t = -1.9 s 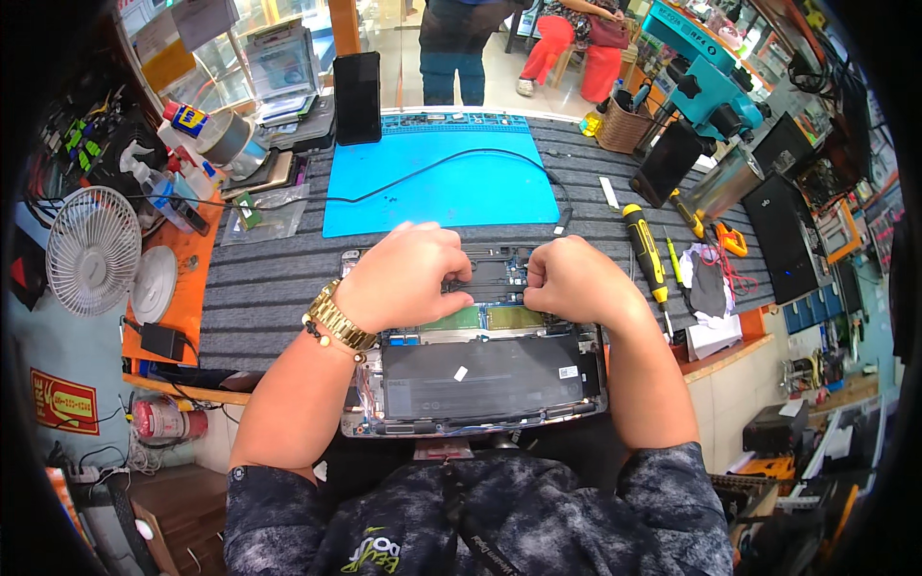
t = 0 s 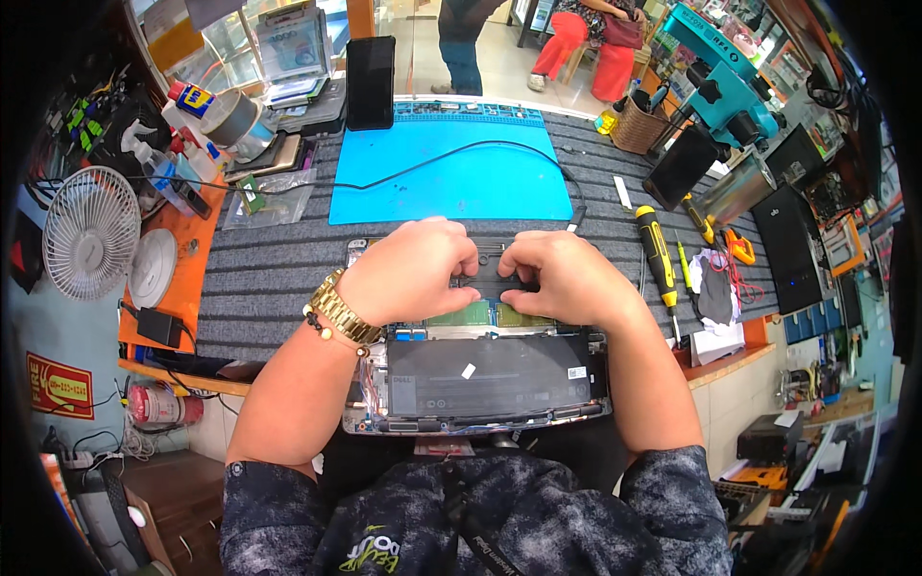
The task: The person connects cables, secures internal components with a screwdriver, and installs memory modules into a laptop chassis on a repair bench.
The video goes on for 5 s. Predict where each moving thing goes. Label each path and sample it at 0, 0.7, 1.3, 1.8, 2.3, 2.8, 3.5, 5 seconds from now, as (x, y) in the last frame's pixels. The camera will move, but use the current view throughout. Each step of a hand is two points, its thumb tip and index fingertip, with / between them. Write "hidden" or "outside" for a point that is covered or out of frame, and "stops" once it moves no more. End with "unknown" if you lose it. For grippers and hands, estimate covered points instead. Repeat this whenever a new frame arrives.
right hand: (511, 301)/(513, 275) (509, 297)/(513, 268) (511, 295)/(512, 265) (569, 253)/(572, 244) (580, 303)/(579, 295) (576, 301)/(580, 293) (575, 301)/(585, 294) (576, 300)/(587, 292)

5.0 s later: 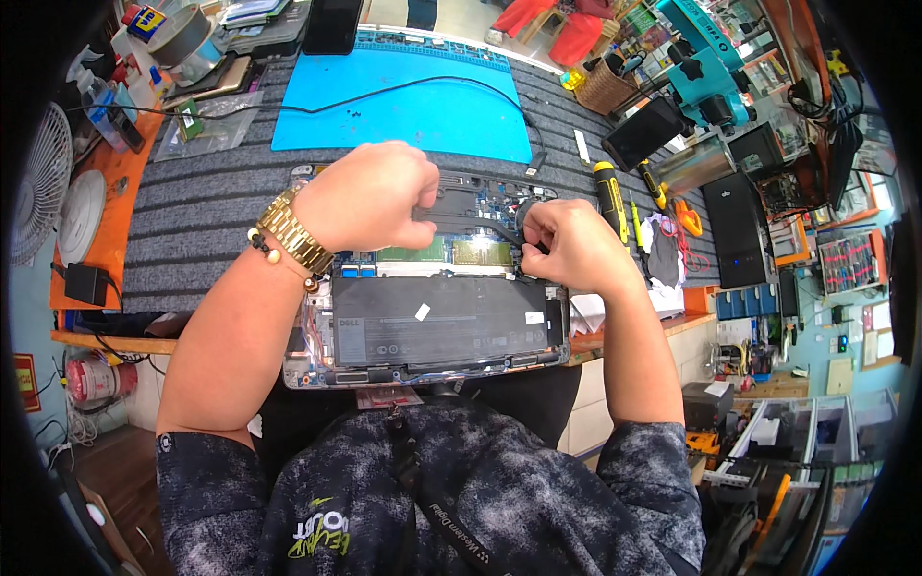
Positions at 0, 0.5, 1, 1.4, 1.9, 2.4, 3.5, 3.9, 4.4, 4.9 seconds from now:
yellow and black electric screwdriver: (612, 203) (612, 203) (612, 203) (612, 203) (612, 203) (612, 203) (612, 203) (612, 203) (635, 206) (694, 140)
right hand: (531, 251)/(542, 244) (530, 251)/(542, 244) (530, 250)/(543, 243) (529, 251)/(542, 246) (548, 242)/(553, 224) (561, 259)/(556, 204) (563, 252)/(545, 184) (569, 244)/(563, 175) (615, 197)/(630, 198) (618, 132)/(641, 128)

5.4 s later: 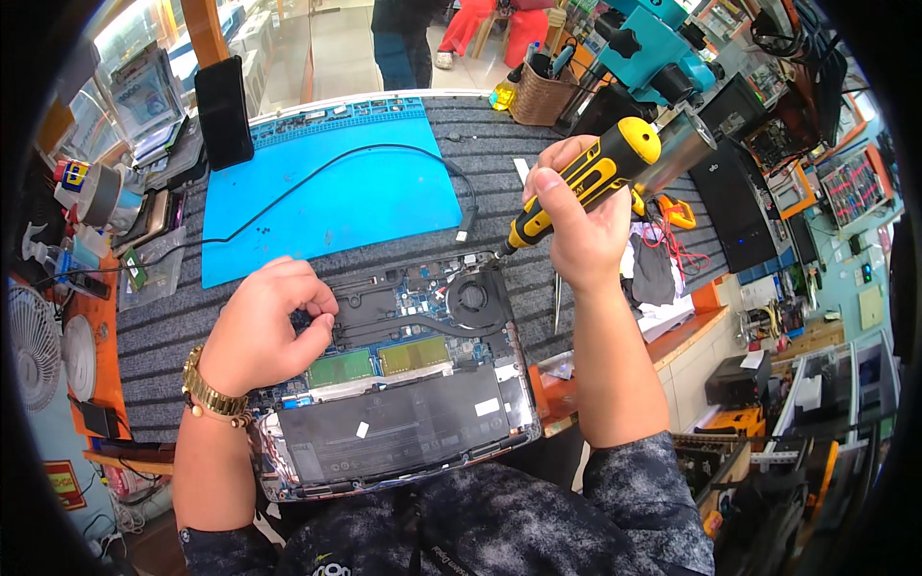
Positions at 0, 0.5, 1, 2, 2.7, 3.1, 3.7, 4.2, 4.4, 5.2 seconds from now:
yellow and black electric screwdriver: (582, 184) (568, 191) (571, 188) (572, 192) (559, 202) (590, 182) (569, 236) stops
left hand: (323, 322)/(321, 316) (323, 322)/(320, 317) (323, 322)/(321, 317) (324, 322)/(321, 317) (361, 315)/(358, 295) (313, 269)/(307, 270) (241, 235)/(222, 236) (251, 215)/(229, 232) (255, 216)/(231, 232) (258, 219)/(236, 236)
right hand: (532, 178)/(557, 158) (506, 199)/(535, 174) (512, 195)/(538, 168) (510, 198)/(542, 173) (596, 157)/(571, 165) (634, 137)/(592, 146) (534, 248)/(553, 207) (499, 327)/(481, 256) (495, 325)/(480, 260) (524, 345)/(527, 304)

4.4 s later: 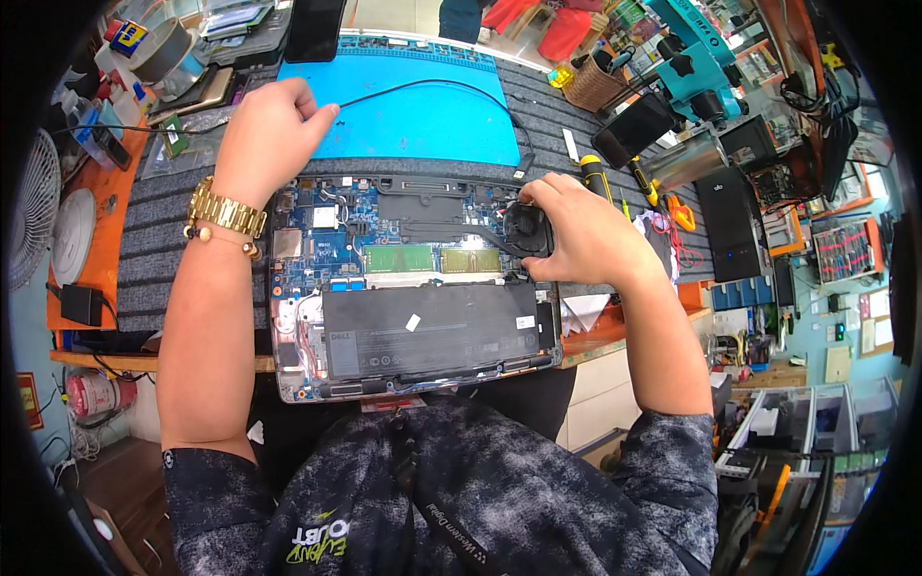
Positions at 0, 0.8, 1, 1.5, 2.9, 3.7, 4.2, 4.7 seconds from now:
left hand: (332, 108)/(298, 119) (334, 112)/(302, 124) (334, 113)/(303, 124) (340, 118)/(309, 128) (439, 227)/(443, 206) (475, 229)/(473, 229) stops
right hand: (532, 258)/(529, 199) (553, 282)/(561, 246) (545, 288)/(560, 270) (542, 287)/(560, 280) (543, 287)/(559, 278) (542, 278)/(554, 272) (500, 233)/(507, 226) (502, 234)/(510, 226)

